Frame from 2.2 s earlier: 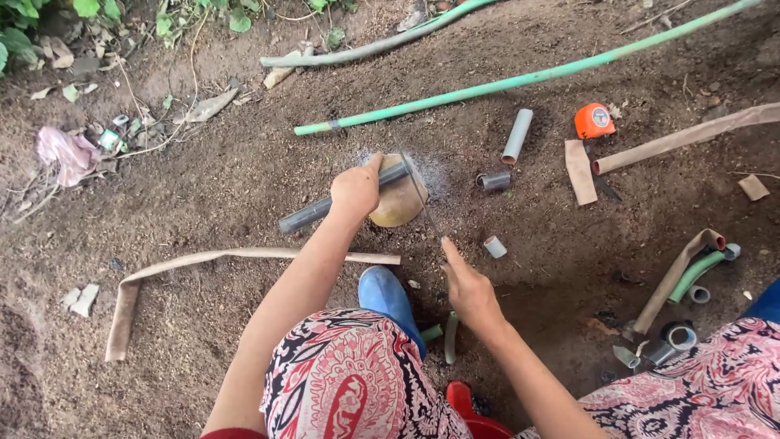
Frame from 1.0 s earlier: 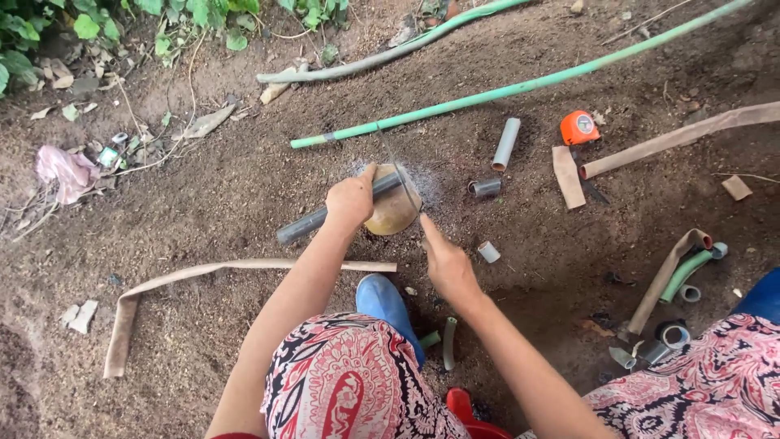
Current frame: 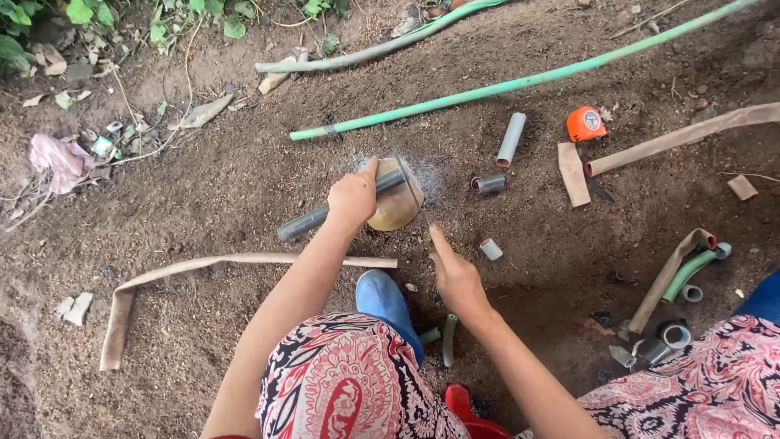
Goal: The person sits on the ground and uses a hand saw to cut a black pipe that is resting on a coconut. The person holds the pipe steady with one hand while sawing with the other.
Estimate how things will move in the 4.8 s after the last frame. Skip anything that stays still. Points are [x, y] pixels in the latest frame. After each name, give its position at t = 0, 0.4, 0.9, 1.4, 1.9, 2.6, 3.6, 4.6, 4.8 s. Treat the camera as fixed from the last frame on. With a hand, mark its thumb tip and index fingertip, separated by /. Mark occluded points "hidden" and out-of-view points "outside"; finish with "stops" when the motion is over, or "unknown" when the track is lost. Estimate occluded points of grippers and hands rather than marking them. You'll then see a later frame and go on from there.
thin hand saw blade: [411, 187] [408, 183] [415, 198] [422, 208] [419, 202] [410, 182] [418, 193] [422, 198] [409, 176]
right hand: [438, 259]/[434, 225] [431, 251]/[427, 220] [437, 269]/[434, 235] [446, 277]/[438, 243] [443, 271]/[439, 235] [435, 250]/[429, 220] [438, 263]/[436, 228] [442, 271]/[440, 238] [436, 244]/[431, 210]

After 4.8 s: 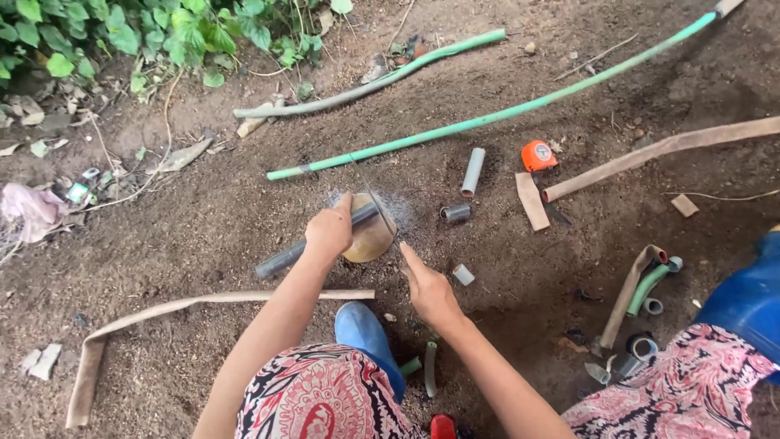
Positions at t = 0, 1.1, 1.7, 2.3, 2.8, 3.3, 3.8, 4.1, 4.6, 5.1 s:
thin hand saw blade: [380, 209] [390, 225] [376, 199] [384, 212] [387, 216] [393, 227] [396, 235] [383, 207] [386, 210] [397, 235]
right hand: [409, 271]/[403, 239] [414, 291]/[408, 256] [403, 265]/[397, 235] [407, 274]/[401, 244] [409, 280]/[405, 248] [416, 291]/[410, 259] [418, 299]/[415, 267] [408, 270]/[404, 240] [408, 272]/[403, 241] [423, 299]/[417, 268]

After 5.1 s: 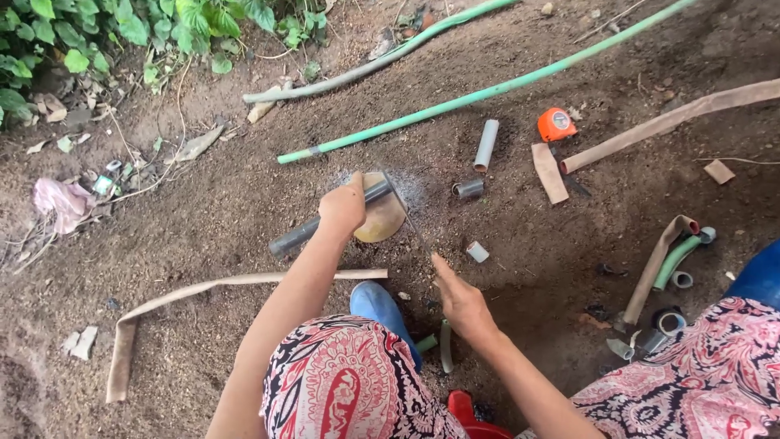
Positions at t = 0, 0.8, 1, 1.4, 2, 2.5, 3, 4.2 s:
thin hand saw blade: [411, 218] [407, 219] [408, 215] [394, 192] [404, 212] [408, 218] [408, 212] [395, 179]
right hand: [440, 283]/[432, 251] [432, 285]/[427, 254] [434, 281]/[428, 250] [417, 258]/[413, 227] [434, 276]/[427, 245] [437, 281]/[429, 252] [436, 277]/[430, 246] [420, 244]/[413, 214]

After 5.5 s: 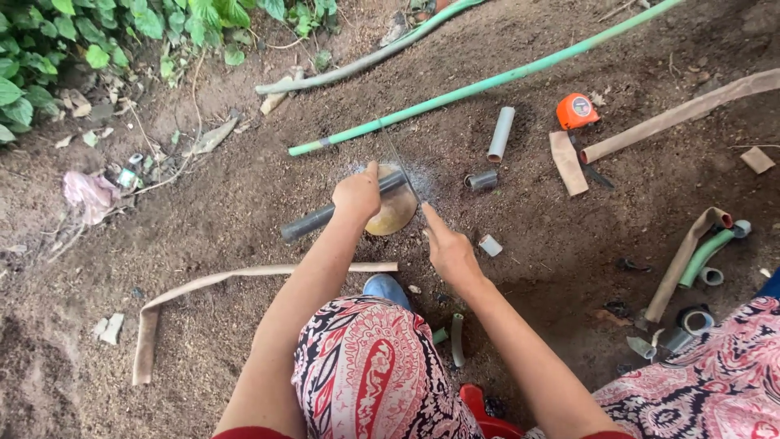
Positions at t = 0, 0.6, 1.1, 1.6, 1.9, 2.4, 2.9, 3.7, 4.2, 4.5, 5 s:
thin hand saw blade: [403, 167] [402, 170] [402, 171] [404, 176] [404, 173] [402, 169] [403, 169] [415, 202] [407, 190] [403, 171] [402, 168]
right hand: [430, 235]/[424, 204] [427, 236]/[420, 205] [429, 240]/[422, 207] [431, 243]/[424, 211] [431, 241]/[425, 209] [426, 234]/[422, 203] [432, 237]/[423, 204] [440, 270]/[433, 236] [431, 256]/[424, 220] [426, 240]/[421, 208] [427, 235]/[422, 204]

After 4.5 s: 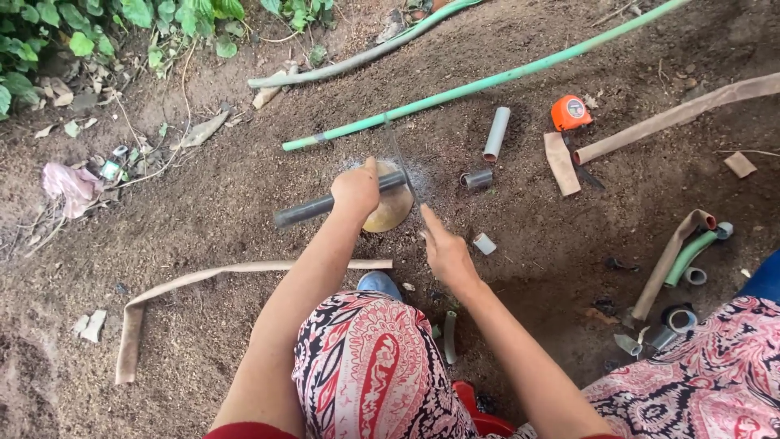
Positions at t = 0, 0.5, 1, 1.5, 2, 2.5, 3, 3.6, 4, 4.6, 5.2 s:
dark grey plastic pipe: [339, 199] [342, 199] [340, 201] [342, 199] [339, 199] [339, 197] [340, 196] [336, 193] [354, 151] [344, 123] [338, 108]
thin hand saw blade: [405, 166] [404, 164] [402, 163] [403, 162] [414, 187] [410, 179] [408, 177] [429, 211] [458, 201] [468, 169] [491, 166]
left hand: [367, 182]/[366, 164] [367, 180]/[368, 163] [366, 182]/[366, 167] [368, 181]/[368, 167] [366, 178]/[366, 173] [372, 170]/[367, 181] [375, 166]/[367, 184] [359, 175]/[366, 151] [399, 144]/[395, 136] [410, 112]/[413, 69] [407, 84]/[421, 51]
right hand: [426, 235]/[422, 203] [427, 231]/[422, 199] [424, 229]/[420, 199] [428, 228]/[423, 199] [443, 251]/[437, 219] [434, 247]/[428, 213] [430, 244]/[426, 211] [458, 287]/[454, 257] [475, 283]/[478, 252] [486, 274]/[496, 237] [516, 283]/[523, 232]

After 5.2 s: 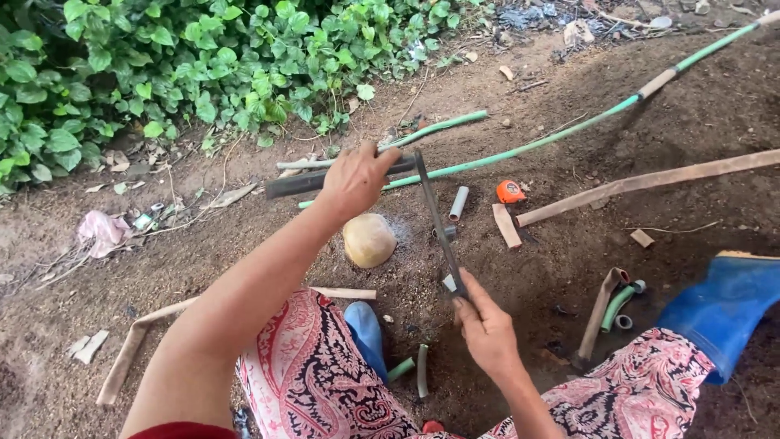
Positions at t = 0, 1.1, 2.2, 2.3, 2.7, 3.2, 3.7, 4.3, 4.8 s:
dark grey plastic pipe: [341, 177] [348, 203] [350, 213] [349, 213] [347, 214] [347, 214] [347, 215] [332, 230] [336, 245]
thin hand saw blade: [439, 222] [438, 226] [434, 233] [434, 234] [429, 233] [429, 236] [429, 238] [403, 239] [395, 252]
left hand: [387, 167]/[396, 150] [402, 204]/[402, 186] [402, 216]/[405, 197] [402, 216]/[404, 198] [399, 217]/[399, 204] [399, 220]/[398, 208] [401, 220]/[398, 212] [384, 230]/[378, 210] [377, 240]/[365, 225]
right hand: [457, 309]/[462, 270] [450, 324]/[457, 288] [446, 325]/[454, 289] [444, 324]/[454, 289] [443, 324]/[450, 290] [447, 326]/[452, 292] [446, 329]/[450, 294] [424, 316]/[423, 286] [412, 312]/[411, 286]

